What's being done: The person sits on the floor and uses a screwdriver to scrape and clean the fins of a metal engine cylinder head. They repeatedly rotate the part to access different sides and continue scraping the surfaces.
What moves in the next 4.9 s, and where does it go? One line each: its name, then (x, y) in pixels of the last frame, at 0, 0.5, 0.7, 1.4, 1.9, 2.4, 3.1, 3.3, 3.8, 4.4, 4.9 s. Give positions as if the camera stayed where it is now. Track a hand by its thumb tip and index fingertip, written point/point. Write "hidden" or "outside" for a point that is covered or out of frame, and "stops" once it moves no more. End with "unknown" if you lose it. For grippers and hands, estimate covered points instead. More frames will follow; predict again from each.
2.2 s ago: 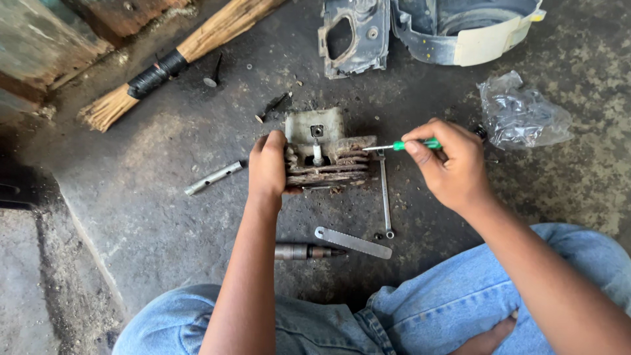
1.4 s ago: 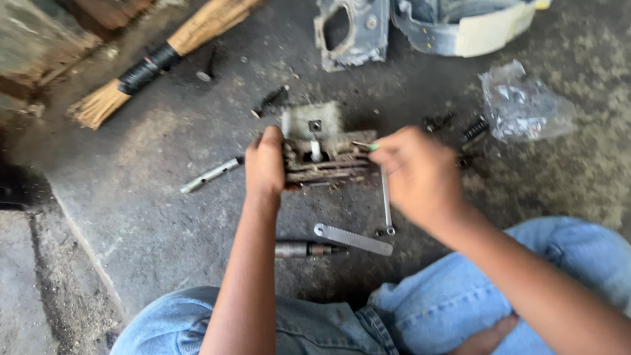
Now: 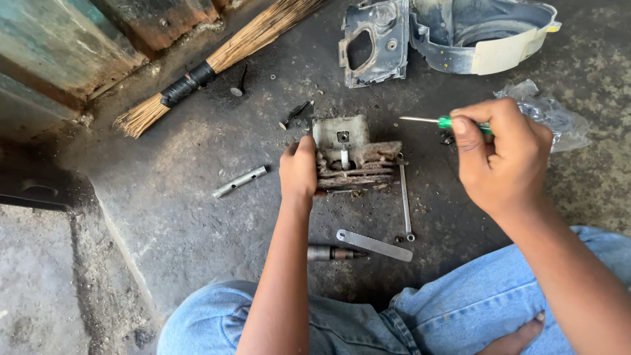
metal engine cylinder head: (352, 158) (347, 159) (349, 159) (388, 190) (361, 144) (358, 162) (397, 118) (389, 122) (360, 141) (375, 153) (387, 134)
green-handled screwdriver: (445, 122) (420, 151) (411, 158) (433, 159) (452, 161) (447, 140) stops
left hand: (306, 142)/(310, 148) (306, 142)/(310, 145) (307, 142)/(310, 143) (382, 159)/(372, 139) (318, 142)/(306, 133) (313, 154)/(283, 162) (355, 134)/(335, 99) (351, 142)/(327, 101) (347, 148)/(317, 110) (363, 157)/(332, 125) (377, 148)/(340, 109)
right hand: (455, 120)/(464, 119) (427, 149)/(431, 148) (415, 150)/(411, 161) (422, 164)/(429, 171) (454, 131)/(452, 141) (424, 148)/(401, 161) (430, 159)/(447, 102) (421, 155)/(434, 113) (406, 150)/(400, 129) (411, 161)/(406, 142) (418, 145)/(412, 125)

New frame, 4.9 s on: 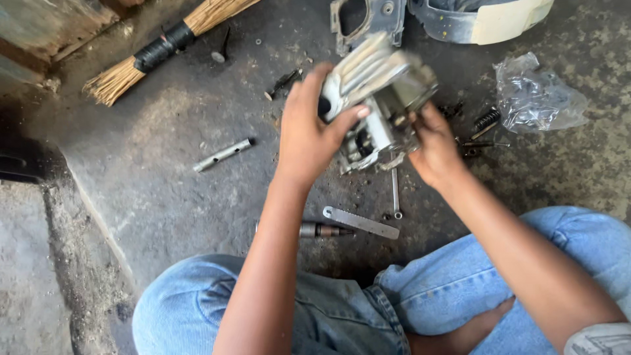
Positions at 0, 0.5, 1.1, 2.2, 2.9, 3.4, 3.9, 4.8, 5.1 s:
metal engine cylinder head: (378, 104) (363, 119) (360, 137) (366, 103) (341, 112) (329, 111) (336, 118) (357, 118) (354, 126)
left hand: (366, 117)/(326, 72) (347, 111)/(312, 98) (309, 116)/(337, 157) (317, 65)/(293, 49) (322, 110)/(295, 71) (310, 118)/(275, 90) (329, 122)/(285, 94) (340, 136)/(324, 88) (323, 157)/(323, 113)
right hand: (411, 116)/(405, 94) (400, 129)/(392, 111) (427, 98)/(408, 109) (429, 103)/(420, 110) (381, 122)/(390, 83) (513, 87)/(519, 75) (418, 133)/(428, 116) (420, 134)/(409, 113) (416, 137)/(406, 120)

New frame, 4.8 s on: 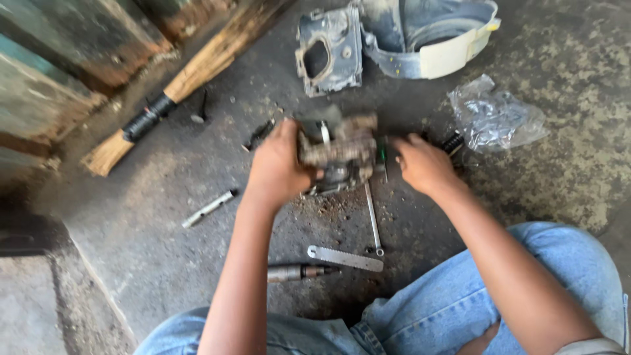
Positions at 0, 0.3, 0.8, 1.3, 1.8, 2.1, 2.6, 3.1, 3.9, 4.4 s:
green-handled screwdriver: (384, 158) (390, 150) (400, 138) (386, 154) (397, 160) (381, 157) (371, 156) (388, 158) (386, 157) (353, 143)
left hand: (318, 174)/(298, 132) (304, 194)/(297, 156) (302, 194)/(300, 149) (301, 191)/(299, 147) (303, 191)/(301, 153) (300, 191)/(300, 150) (295, 195)/(301, 150) (302, 192)/(301, 152) (299, 192)/(301, 153) (300, 193)/(301, 147)
right hand: (400, 160)/(388, 141) (399, 163)/(387, 148) (404, 141)/(398, 132) (395, 161)/(383, 155) (387, 160)/(392, 157) (399, 160)/(394, 156) (393, 158)/(389, 153) (388, 160)/(393, 156) (390, 156)/(394, 153) (384, 116)/(381, 101)

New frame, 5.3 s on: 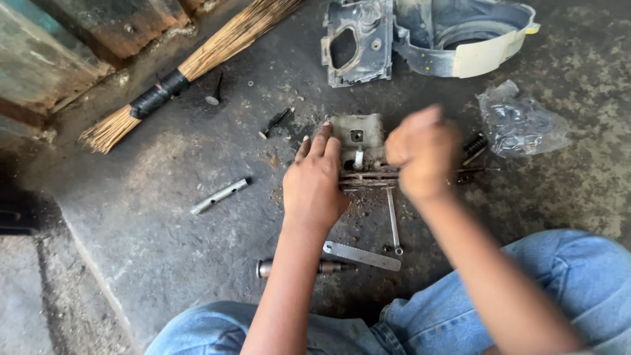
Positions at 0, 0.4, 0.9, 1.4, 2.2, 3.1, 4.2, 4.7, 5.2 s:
green-handled screwdriver: hidden hidden hidden (448, 146) (454, 145) (435, 146) hidden (420, 152) (421, 147)
right hand: (435, 103)/(417, 149) (490, 118)/(451, 159) (507, 126)/(462, 164) (569, 143)/(505, 176) (607, 122)/(527, 164) (552, 130)/(489, 166) (507, 138)/(472, 179) (535, 139)/(489, 173) (488, 109)/(454, 148)

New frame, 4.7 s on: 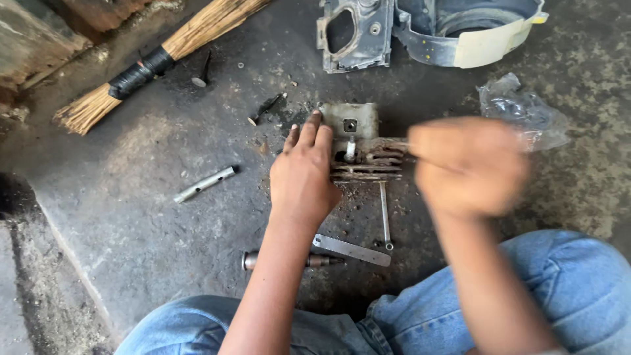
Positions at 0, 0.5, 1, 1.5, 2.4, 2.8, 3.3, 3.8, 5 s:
green-handled screwdriver: (409, 148) (411, 142) (412, 137) (415, 138) (421, 139) (425, 137) (430, 135) (434, 134) (424, 129)
right hand: (529, 137)/(479, 172) (481, 104)/(445, 144) (520, 89)/(469, 127) (481, 95)/(441, 130) (525, 84)/(469, 120) (478, 98)/(441, 136) (481, 107)/(442, 140) (534, 84)/(485, 116) (536, 86)/(485, 118)

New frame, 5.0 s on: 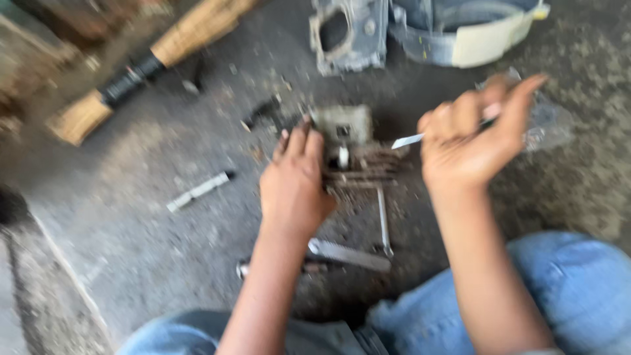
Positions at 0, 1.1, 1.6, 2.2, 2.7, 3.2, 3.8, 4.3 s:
metal engine cylinder head: (350, 150) (353, 156) (352, 155) (362, 161) (354, 155) stops
green-handled screwdriver: (424, 136) hidden (465, 111) (477, 142) (479, 141) (465, 139) (425, 161) (424, 173)
left hand: (322, 203)/(320, 136) (319, 197)/(318, 136) (312, 193)/(316, 139) (351, 186)/(374, 160) (349, 193)/(383, 167) (315, 139)/(308, 122) (338, 151)/(325, 133) (340, 151)/(326, 134)
right hand: (544, 91)/(488, 125) (492, 127)/(444, 153) (576, 55)/(542, 84) (509, 109)/(501, 111) (516, 105)/(503, 111) (486, 124)/(492, 121) (429, 170)/(436, 157) (423, 186)/(440, 172)

